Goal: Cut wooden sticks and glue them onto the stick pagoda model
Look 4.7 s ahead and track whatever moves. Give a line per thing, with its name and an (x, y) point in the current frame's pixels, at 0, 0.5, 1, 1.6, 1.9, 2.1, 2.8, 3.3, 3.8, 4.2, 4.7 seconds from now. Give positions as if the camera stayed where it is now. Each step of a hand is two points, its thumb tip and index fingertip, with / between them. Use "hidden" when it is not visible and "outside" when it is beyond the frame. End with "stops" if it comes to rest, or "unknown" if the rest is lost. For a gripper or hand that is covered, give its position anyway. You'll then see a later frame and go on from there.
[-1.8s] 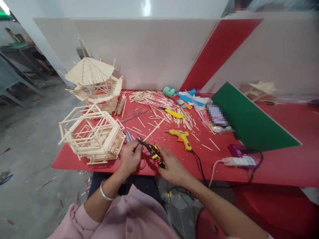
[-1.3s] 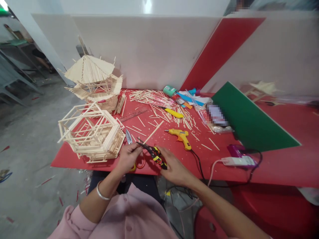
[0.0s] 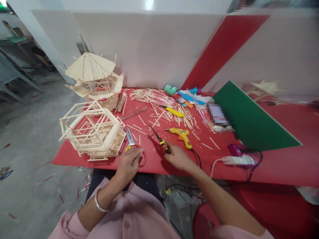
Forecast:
black and yellow wire cutters: (162, 143) (153, 144) stops
scissors with yellow and red handles: (133, 145) (133, 145) (132, 140) (153, 164) (148, 163) (148, 162) (144, 166) (145, 163) (137, 152) stops
thin wooden stick: (139, 153) (137, 146) (135, 143) (133, 145) (133, 147) (134, 148) (131, 151) (132, 151) (125, 158) (112, 146) (86, 119)
left hand: (138, 152)/(144, 150) (141, 147)/(142, 145) (135, 145)/(136, 143) (134, 146)/(135, 144) (135, 146)/(137, 148) (135, 147)/(138, 148) (130, 151)/(136, 150) (132, 152)/(135, 151) (122, 152)/(120, 154) (88, 162)/(94, 159) (66, 115)/(69, 114)
right hand: (165, 155)/(158, 147) (161, 140)/(164, 133) (131, 158)/(133, 148) (144, 172)/(150, 151) (142, 167)/(143, 153) (143, 166)/(142, 154) (138, 170)/(138, 164) (139, 163)/(141, 165) (138, 158)/(135, 157) (115, 156)/(112, 149) (88, 125)/(100, 129)

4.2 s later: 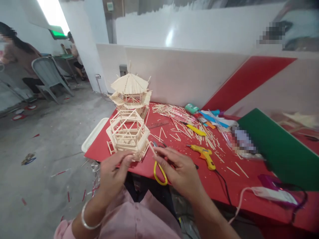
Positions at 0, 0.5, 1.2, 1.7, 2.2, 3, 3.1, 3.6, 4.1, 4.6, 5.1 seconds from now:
yellow hot glue gun: (204, 153) (204, 153) (204, 153) (204, 153) (204, 153) (204, 129) (191, 119) (147, 108) stops
thin wooden stick: (152, 147) (132, 122) (132, 122) (132, 123) (131, 117) (120, 109) (120, 109) (117, 111) (120, 113) (121, 116) (122, 118)
left hand: (132, 157)/(136, 155) (121, 117)/(122, 116) (126, 117)/(129, 119) (128, 123)/(133, 124) (130, 121)/(133, 123) (128, 113)/(125, 114) (128, 113)/(124, 114) (122, 113)/(121, 117) (123, 114)/(122, 117) (125, 116)/(126, 118) (126, 117)/(128, 119)
right hand: (155, 156)/(150, 150) (133, 128)/(141, 132) (133, 129)/(140, 133) (133, 129)/(139, 133) (177, 125)/(173, 126) (203, 142)/(203, 143) (185, 131)/(190, 131) (151, 116)/(155, 106) stops

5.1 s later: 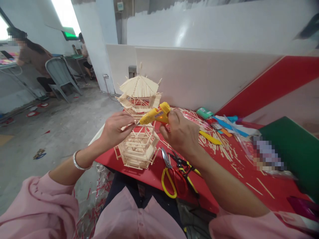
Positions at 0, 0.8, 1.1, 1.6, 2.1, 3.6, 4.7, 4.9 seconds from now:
yellow hot glue gun: (157, 115) (175, 134) (174, 133) (202, 136) (222, 167) hidden hidden hidden
left hand: (136, 123)/(138, 126) (139, 129)/(142, 132) (139, 129)/(140, 132) (140, 131)/(141, 134) (136, 130)/(140, 130) (128, 147)/(129, 139) (126, 149)/(126, 138) (111, 144)/(115, 135)
right hand: (163, 123)/(166, 114) (180, 140)/(183, 136) (179, 141)/(182, 135) (191, 146)/(206, 150) (227, 168)/(229, 173) (143, 132)/(150, 139) (141, 126)/(158, 137) (159, 130)/(168, 142)

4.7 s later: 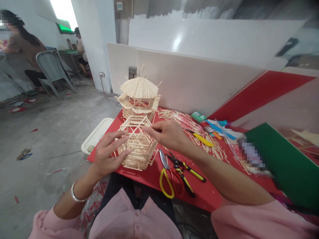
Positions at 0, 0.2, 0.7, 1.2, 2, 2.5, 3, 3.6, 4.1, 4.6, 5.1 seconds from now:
thin wooden stick: hidden hidden hidden hidden hidden hidden hidden (172, 133) (185, 132) (164, 131) (170, 136)
left hand: (129, 150)/(130, 139) (114, 144)/(117, 136) (112, 130)/(118, 131) (113, 156)/(120, 152) unknown
right hand: (144, 127)/(160, 138) (163, 131)/(171, 144) (147, 181)/(147, 162) (155, 162)/(166, 146) (150, 156)/(155, 136) (172, 150)/(168, 148) (158, 142)/(156, 140) (177, 146)/(175, 149) (187, 146)/(181, 150) (172, 138)/(170, 141) (173, 141)/(174, 142)

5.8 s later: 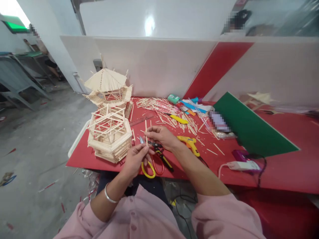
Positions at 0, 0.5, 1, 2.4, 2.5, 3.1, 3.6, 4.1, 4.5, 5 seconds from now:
thin wooden stick: (147, 133) (139, 138) (116, 144) (106, 126) (106, 126) (106, 134) (110, 137) (103, 136) (102, 132) (143, 166)
left hand: (150, 146)/(151, 147) (145, 155)/(145, 156) (110, 148)/(114, 150) (106, 143)/(105, 146) (105, 144)/(105, 146) (98, 141)/(100, 143) (107, 146)/(106, 152) (106, 139)/(106, 141) (105, 138)/(104, 142) (146, 172)/(142, 176)
right hand: (144, 135)/(147, 134) (137, 145)/(139, 143) (118, 144)/(123, 148) (115, 120)/(107, 118) (116, 120)/(108, 119) (117, 127)/(113, 126) (117, 127)/(113, 124) (119, 129)/(113, 123) (119, 121)/(111, 116) (164, 153)/(162, 149)

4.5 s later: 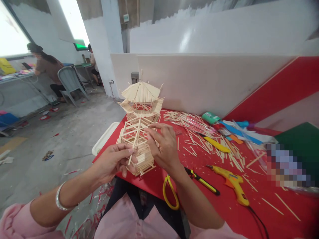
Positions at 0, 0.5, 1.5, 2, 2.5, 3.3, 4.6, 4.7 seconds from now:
scissors with yellow and red handles: (170, 188) (170, 188) (188, 204) (183, 207) (183, 209) (181, 210) (167, 174) (167, 174)
thin wooden stick: (134, 143) (170, 193) (161, 181) (164, 178) (164, 178) (163, 181) (143, 175) (144, 162)
left hand: (137, 150)/(134, 153) (174, 202)/(167, 203) (161, 182)/(167, 177) (155, 182)/(166, 178) (154, 184)/(167, 178) (154, 185)/(165, 181) (144, 161)/(147, 163) (138, 153)/(141, 159)
right hand: (152, 135)/(145, 129) (195, 184)/(191, 176) (175, 209)/(178, 185) (171, 211)/(172, 195) (174, 212)/(170, 199) (171, 212)/(169, 208) (149, 188)/(137, 185) (148, 174)/(137, 167)

